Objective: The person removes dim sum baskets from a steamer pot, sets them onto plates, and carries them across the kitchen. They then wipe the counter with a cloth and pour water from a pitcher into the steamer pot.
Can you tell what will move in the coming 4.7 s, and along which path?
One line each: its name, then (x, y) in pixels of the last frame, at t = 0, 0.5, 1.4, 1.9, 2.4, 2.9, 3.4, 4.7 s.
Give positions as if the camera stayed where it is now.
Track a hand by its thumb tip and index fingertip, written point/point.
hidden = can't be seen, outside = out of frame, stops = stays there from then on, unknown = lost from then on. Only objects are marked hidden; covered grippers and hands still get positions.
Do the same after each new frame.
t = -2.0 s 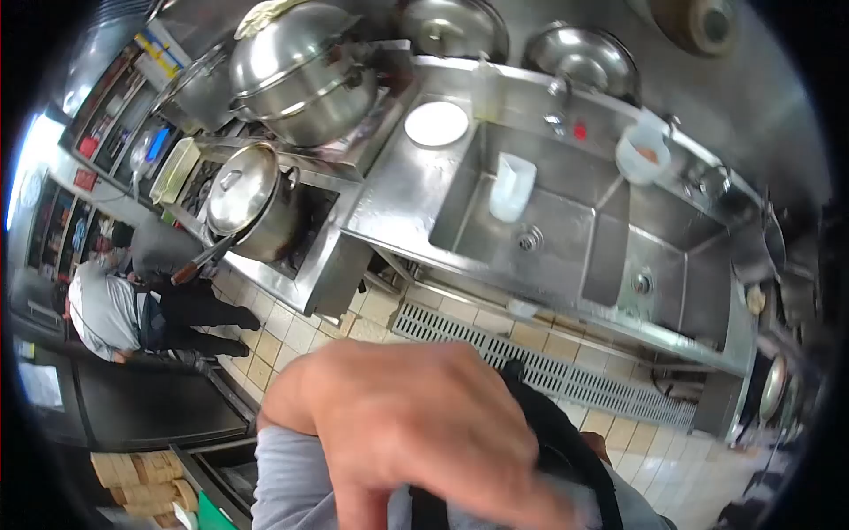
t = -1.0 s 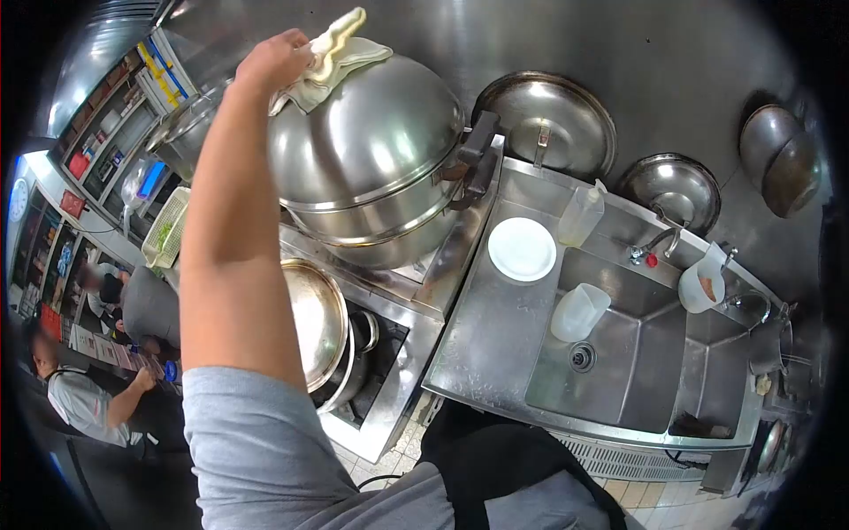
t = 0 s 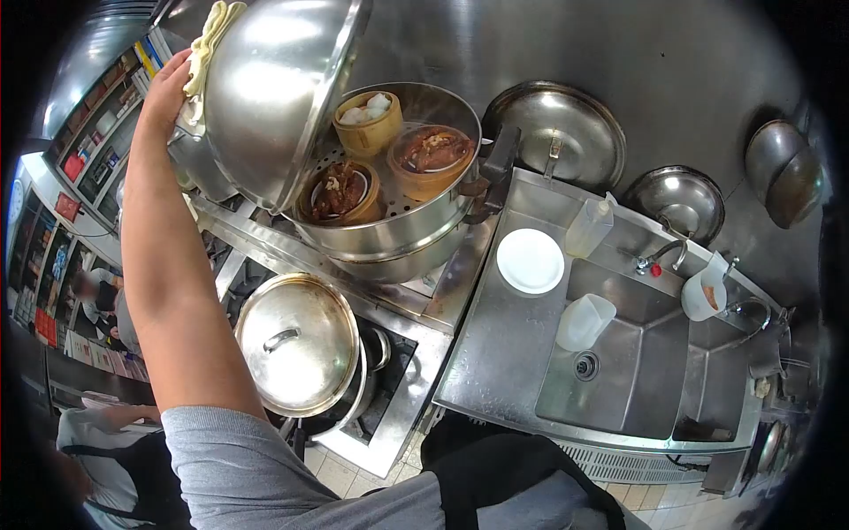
domed steel steamer lid: (279, 95) (354, 123) (372, 129) (403, 138) (379, 125) (360, 139) (384, 148) (154, 296)
pale yellow cloth: (206, 60) (311, 51) (356, 55) (387, 59) (358, 59) (335, 60) (358, 67) (120, 374)
left hand: (191, 60)/(203, 50) (295, 30)/(299, 21) (323, 45)/(322, 43) (364, 50)/(358, 41) (336, 52)/(333, 43) (317, 54)/(319, 44) (347, 54)/(347, 43) (117, 367)/(116, 347)
right hand: (600, 494)/(597, 499) (663, 437)/(662, 443) (673, 429)/(679, 427) (658, 455)/(663, 454) (728, 285)/(733, 281) (729, 252)/(730, 251) (777, 309)/(778, 305) (605, 300)/(593, 297)

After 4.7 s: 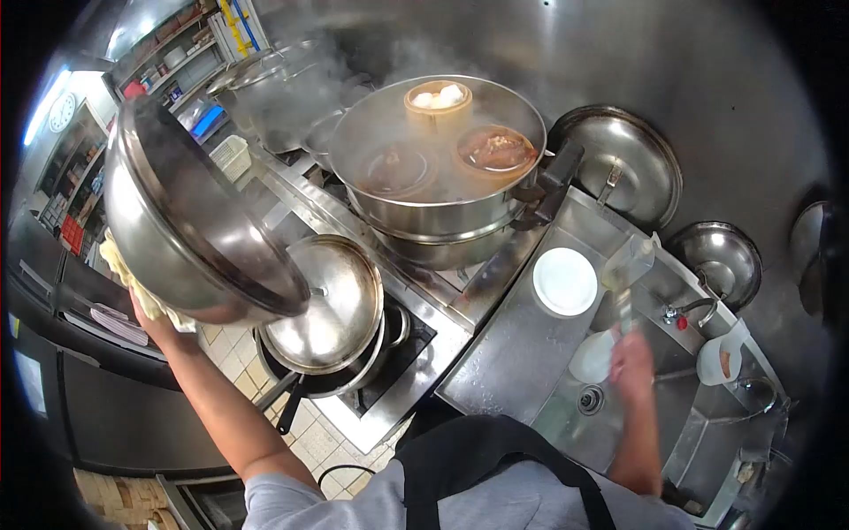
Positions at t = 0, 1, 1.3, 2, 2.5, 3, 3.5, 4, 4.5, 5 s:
domed steel steamer lid: (192, 225) (226, 258) (230, 257) (209, 250) (226, 256) (239, 266) (244, 258) (381, 120) (447, 137) (437, 138)
pale yellow cloth: (139, 289) (151, 295) (151, 292) (144, 286) (147, 295) (153, 299) (158, 285) (311, 43) (445, 50) (446, 54)
metal tongs: (625, 313) (465, 79) (505, 45) (652, 250) (643, 167) (466, 94) (497, 68) (697, 151) (691, 284) (669, 262)
bamboo basket of smooth white dumplings: (438, 105) (436, 105) (457, 64) (610, 254) (570, 282) stops
bamboo basket of four siu mai: hidden (437, 122) (437, 122) (437, 122) (437, 122) (435, 117) (457, 82) (648, 147) (649, 282) (623, 269)
left hand: (138, 282)/(142, 263) (155, 297)/(154, 281) (154, 297)/(154, 281) (161, 293)/(148, 277) (150, 299)/(150, 284) (159, 301)/(162, 283) (160, 290)/(159, 273) (288, 39)/(287, 26) (441, 36)/(435, 31) (442, 34)/(431, 22)
right hand: (626, 337)/(616, 331) (485, 67)/(486, 66) (524, 41)/(536, 40) (668, 261)/(675, 262) (650, 182)/(660, 187) (486, 80)/(488, 79) (523, 61)/(526, 59) (715, 153)/(722, 156) (707, 290)/(713, 295) (680, 280)/(687, 284)

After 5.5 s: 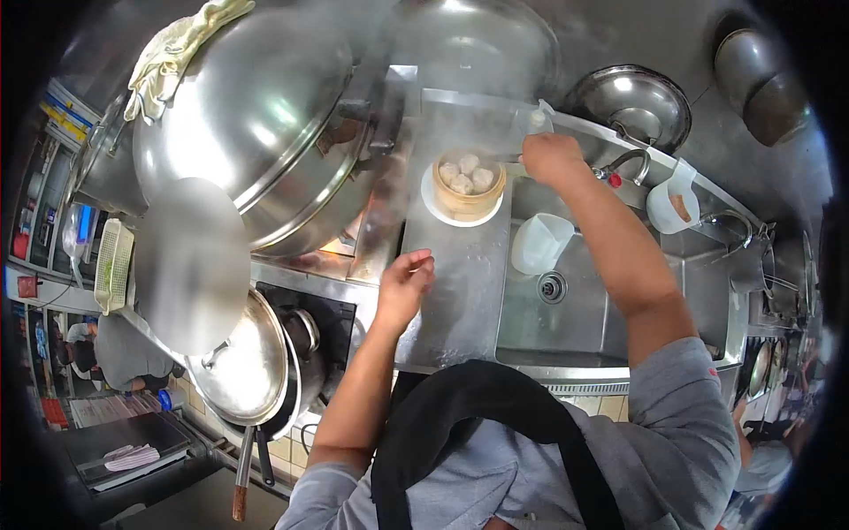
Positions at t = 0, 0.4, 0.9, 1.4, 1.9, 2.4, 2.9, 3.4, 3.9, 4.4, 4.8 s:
metal tongs: (505, 158) (553, 198) (534, 249) (483, 281) (483, 274) (486, 282) (531, 262) (673, 308) (643, 330) (647, 347) hidden
bamboo basket of smooth white dumplings: (468, 204) (469, 201) hidden hidden hidden hidden hidden (478, 290) (477, 287) hidden hidden
bamboo basket of four siu mai: (468, 180) (468, 177) (459, 260) (454, 287) (454, 287) (454, 287) (454, 287) (461, 277) (465, 273) (500, 306) (631, 450)
round white plate: (462, 196) (462, 194) (455, 272) (453, 294) (453, 294) (453, 294) (453, 294) (467, 283) (465, 282) (497, 309) (616, 413)
left hand: (426, 263)/(426, 252) (449, 213)/(444, 214) (431, 293)/(426, 296) (399, 333)/(395, 326) (469, 326)/(450, 292) (469, 319)/(459, 289) (427, 329)/(420, 322) (429, 302)/(427, 303) (428, 299)/(420, 290) (458, 316)/(451, 298) (589, 414)/(591, 392)
right hand: (535, 156)/(538, 155) (569, 223)/(573, 220) (561, 259)/(562, 241) (513, 270)/(507, 254) (517, 267)/(514, 270) (519, 273)/(515, 264) (555, 264)/(552, 246) (675, 321)/(680, 322) (650, 333)/(659, 330) (597, 335)/(602, 319) (636, 443)/(628, 415)

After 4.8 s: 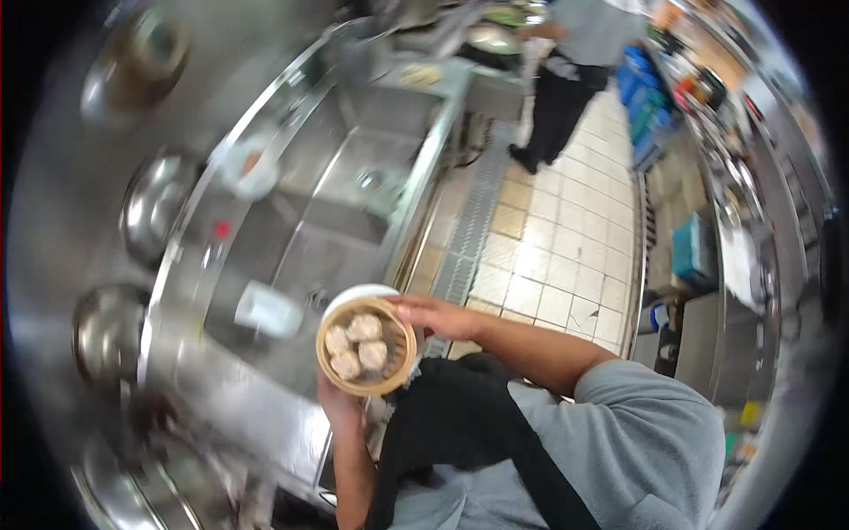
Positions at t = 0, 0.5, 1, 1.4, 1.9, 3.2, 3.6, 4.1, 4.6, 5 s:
bamboo basket of four siu mai: (365, 346) (632, 229) (691, 163) (709, 146) (685, 88) (659, 41) stops
round white plate: (366, 323) (593, 238) (666, 179) (690, 161) (671, 102) (652, 54) (653, 57) stops
left hand: (349, 363)/(336, 348) (569, 251)/(561, 236) (644, 175)/(643, 167) (677, 154)/(676, 151) (660, 99)/(656, 96) (644, 50)/(645, 51) (645, 54)/(647, 56) (644, 53)/(645, 55) (644, 49)/(643, 52) (646, 60)/(646, 64)
right hand: (395, 312)/(379, 303) (641, 241)/(620, 234) (699, 194)/(682, 191) (715, 176)/(703, 175) (693, 107)/(682, 108) (666, 55)/(661, 59) stops

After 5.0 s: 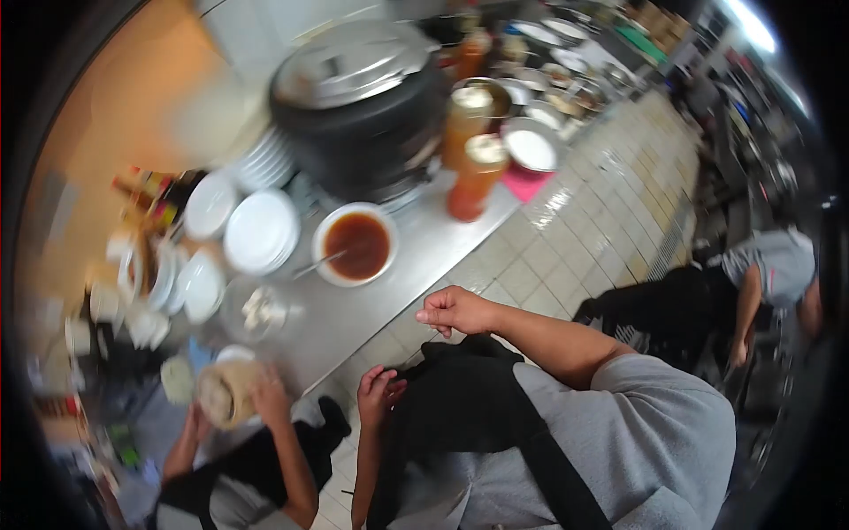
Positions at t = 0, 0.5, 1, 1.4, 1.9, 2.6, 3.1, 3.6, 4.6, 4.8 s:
small stack of round white plates: (260, 231) (260, 231) (260, 231) (257, 231) (259, 229) (263, 225) (287, 252) (573, 189) (681, 133) (672, 124)
left hand: (381, 375)/(378, 367) (539, 287)/(539, 271) (248, 292)/(249, 272) (229, 247)/(231, 255) (236, 247)/(239, 252) (235, 229)/(235, 228) (244, 260)/(237, 252) (553, 160)/(530, 153) (681, 115)/(676, 113) (671, 109)/(665, 108)
right hand: (418, 316)/(436, 325) (642, 247)/(638, 252) (593, 318)/(593, 323) (512, 247)/(509, 251) (484, 272)/(482, 273) (492, 268)/(489, 268) (607, 236)/(596, 235) (798, 284)/(791, 283) (771, 135)/(769, 135) (743, 120)/(740, 122)

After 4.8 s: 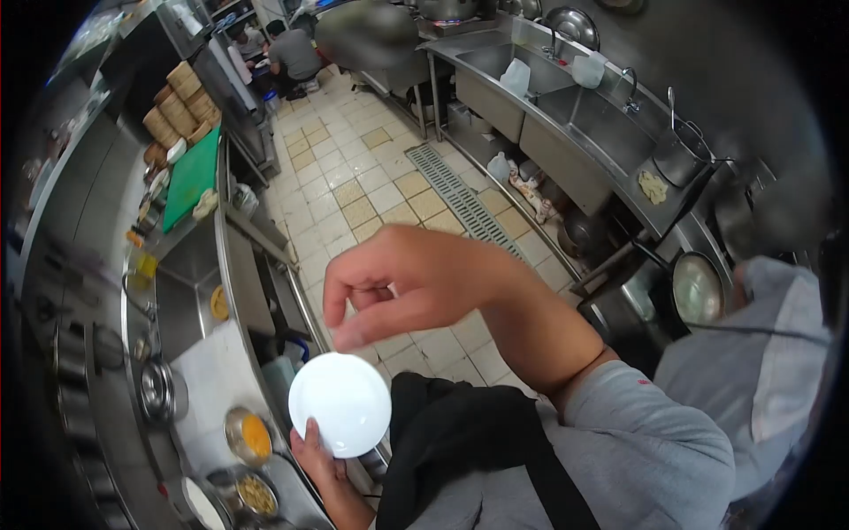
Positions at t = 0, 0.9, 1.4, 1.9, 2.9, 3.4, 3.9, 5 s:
metal tongs: hidden (534, 106) (534, 106) (538, 106) outside outside outside outside
small stack of round white plates: (340, 404) (379, 130) (407, 75) (453, 53) (476, 39) stops
left hand: (310, 420)/(306, 413) (358, 132)/(353, 135) (391, 75)/(388, 77) (440, 51)/(437, 54) outside outside outside outside
right hand: (358, 347)/(359, 323) (529, 158)/(539, 159) (535, 100)/(552, 102) (554, 109)/(557, 110) outside/(493, 0) outside outside outside

